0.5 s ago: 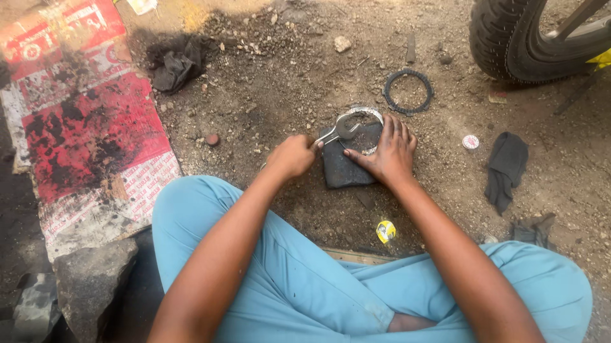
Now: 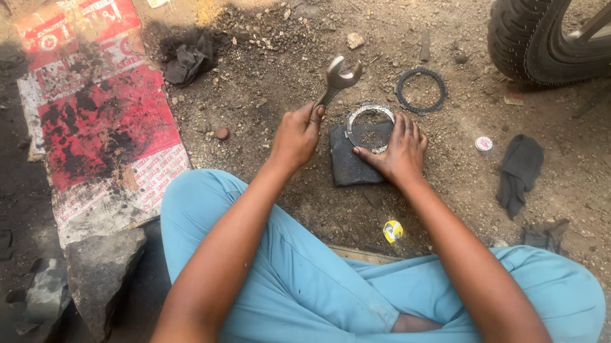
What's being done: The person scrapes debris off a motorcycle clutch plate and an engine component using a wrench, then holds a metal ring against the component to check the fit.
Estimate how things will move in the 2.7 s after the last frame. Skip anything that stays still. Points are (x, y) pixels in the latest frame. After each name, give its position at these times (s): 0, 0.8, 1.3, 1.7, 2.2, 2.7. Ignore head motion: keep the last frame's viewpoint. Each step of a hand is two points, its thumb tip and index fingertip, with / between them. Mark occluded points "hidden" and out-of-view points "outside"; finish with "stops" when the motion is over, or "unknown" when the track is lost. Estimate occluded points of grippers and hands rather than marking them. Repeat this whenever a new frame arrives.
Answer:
steel open-end wrench: (318, 105) (321, 140) (319, 131) (311, 129) (308, 133) (320, 119)
left hand: (321, 116)/(317, 130) (334, 134)/(315, 148) (329, 129)/(315, 138) (325, 134)/(306, 144) (326, 131)/(305, 137) (334, 125)/(310, 136)

